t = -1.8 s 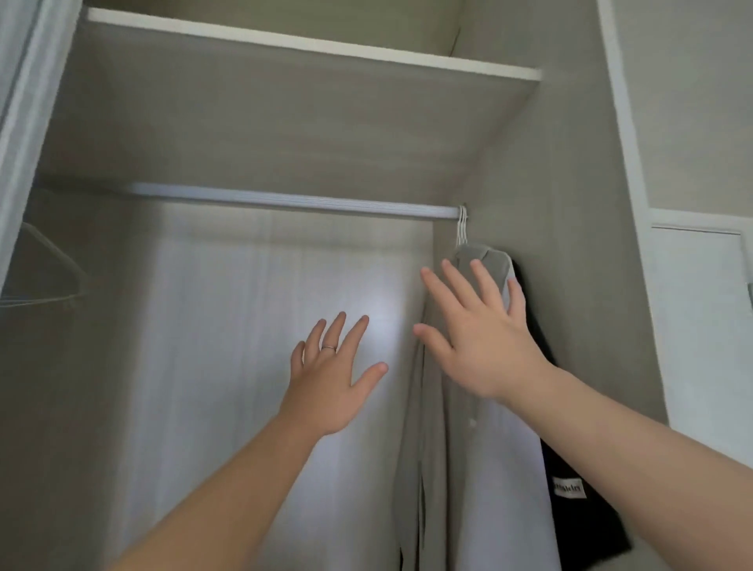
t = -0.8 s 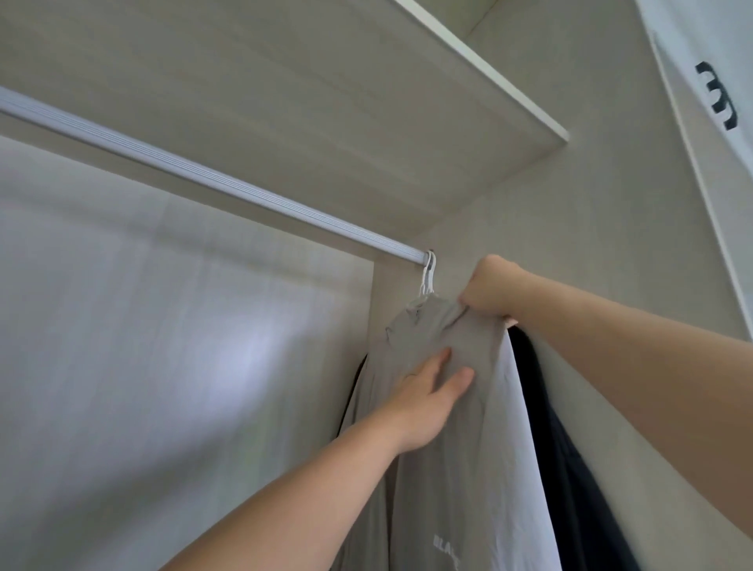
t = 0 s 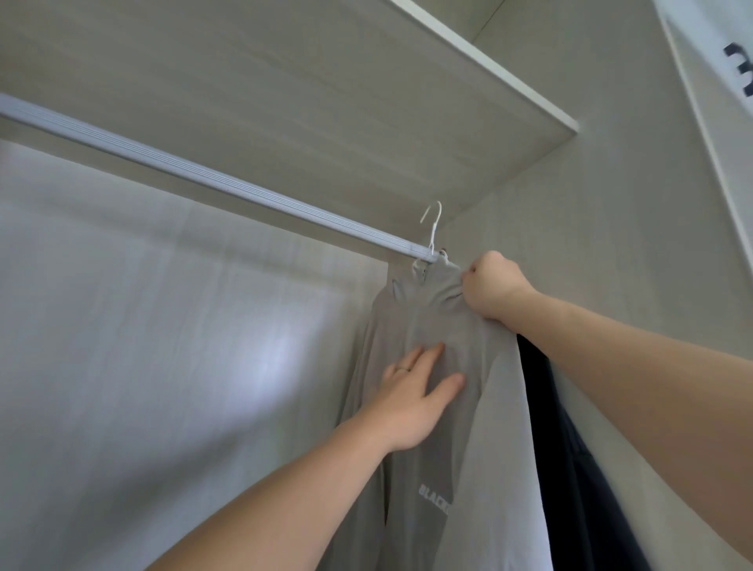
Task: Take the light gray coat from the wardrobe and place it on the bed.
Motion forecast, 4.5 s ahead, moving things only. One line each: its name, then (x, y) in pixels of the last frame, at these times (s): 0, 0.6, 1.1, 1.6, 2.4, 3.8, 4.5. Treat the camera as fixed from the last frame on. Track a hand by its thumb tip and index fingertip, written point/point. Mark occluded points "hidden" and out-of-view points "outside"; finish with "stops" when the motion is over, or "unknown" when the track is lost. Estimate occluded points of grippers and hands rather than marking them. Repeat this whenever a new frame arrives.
light gray zip coat on hanger: (445, 447) (581, 435) hidden hidden hidden hidden hidden
left hand: (457, 374)/(440, 341) (485, 283)/(454, 239) outside unknown
right hand: (469, 276)/(476, 287) (706, 165)/(716, 180) unknown

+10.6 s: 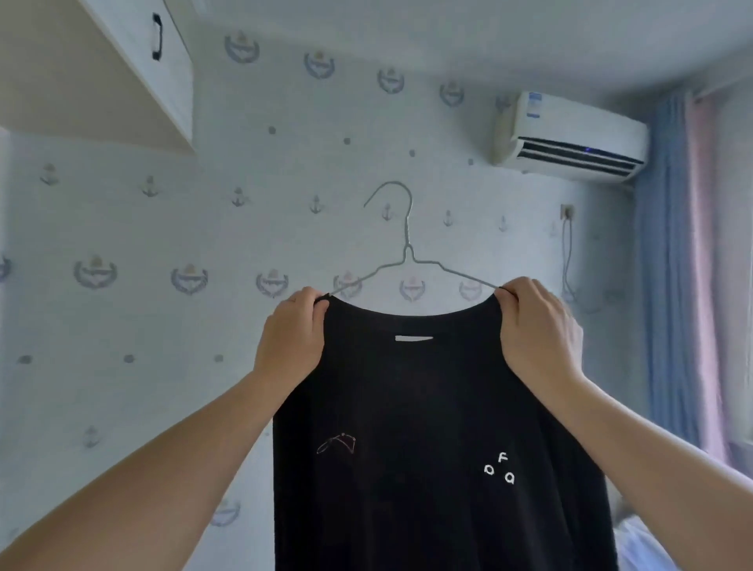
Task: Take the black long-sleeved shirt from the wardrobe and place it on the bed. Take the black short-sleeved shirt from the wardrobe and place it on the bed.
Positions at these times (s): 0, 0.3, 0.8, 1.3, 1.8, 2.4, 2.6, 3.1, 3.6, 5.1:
black long-sleeved shirt on hanger: (424, 453) (430, 517) (453, 535) (537, 532) (563, 559) outside outside outside outside hidden
left hand: (320, 299)/(322, 308) (369, 367)/(367, 372) (435, 421)/(434, 424) (513, 438)/(512, 441) (554, 478)/(553, 481) (587, 564)/(583, 557) outside/(590, 569) outside outside unknown
right hand: (508, 287)/(503, 297) (503, 409)/(505, 421) (537, 494)/(536, 492) (620, 500)/(620, 501) (658, 542)/(656, 543) outside outside outside outside unknown

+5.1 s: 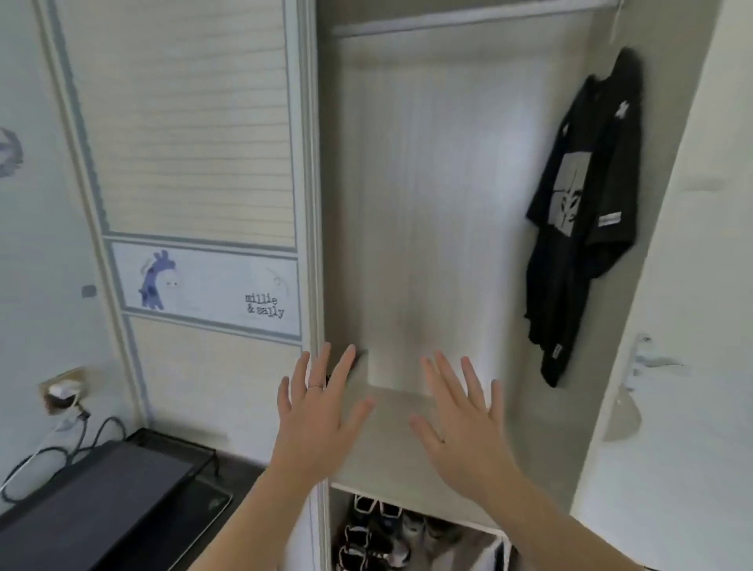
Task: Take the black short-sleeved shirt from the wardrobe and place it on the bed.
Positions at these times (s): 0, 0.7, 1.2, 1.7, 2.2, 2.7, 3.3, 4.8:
black graphic T-shirt on hanger: (579, 218) (579, 218) (579, 218) (600, 169) (597, 177) (590, 167) (693, 138) hidden
left hand: (369, 395)/(352, 343) (512, 182)/(504, 151) (566, 128)/(562, 107) (596, 95)/(606, 77) (588, 115)/(595, 102) (579, 110)/(583, 92) (635, 29)/outside unknown
right hand: (419, 412)/(431, 352) (550, 154)/(567, 107) (584, 85)/(600, 51) (610, 60)/(611, 66) (610, 55)/(603, 67) (615, 35)/(618, 52) outside unknown

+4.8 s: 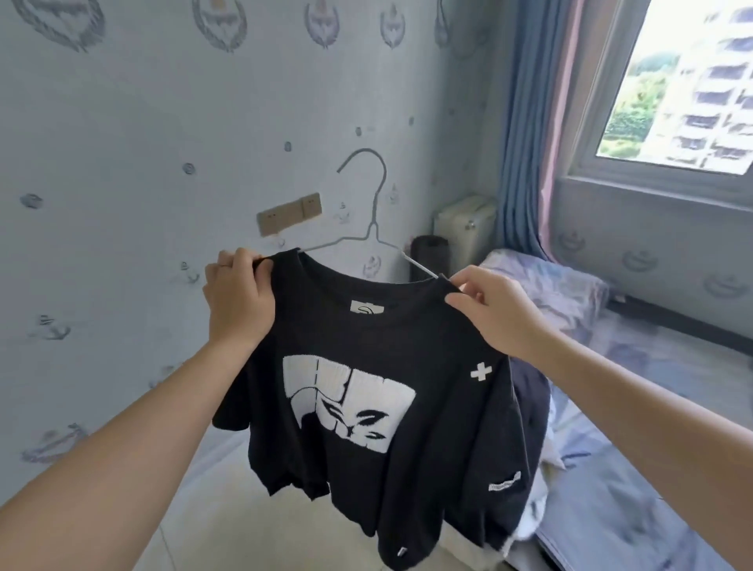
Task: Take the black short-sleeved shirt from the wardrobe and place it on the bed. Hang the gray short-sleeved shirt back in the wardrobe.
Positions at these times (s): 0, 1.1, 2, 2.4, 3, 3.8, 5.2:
black graphic T-shirt on hanger: (371, 412) (459, 383) stops
left hand: (262, 261)/(260, 267) (443, 285)/(441, 289) (477, 325)/(477, 315) (514, 336)/(518, 323) (736, 501)/(735, 465) outside outside
right hand: (449, 294)/(446, 291) (537, 318)/(535, 318) (508, 334)/(526, 331) (540, 345)/(565, 346) outside outside outside

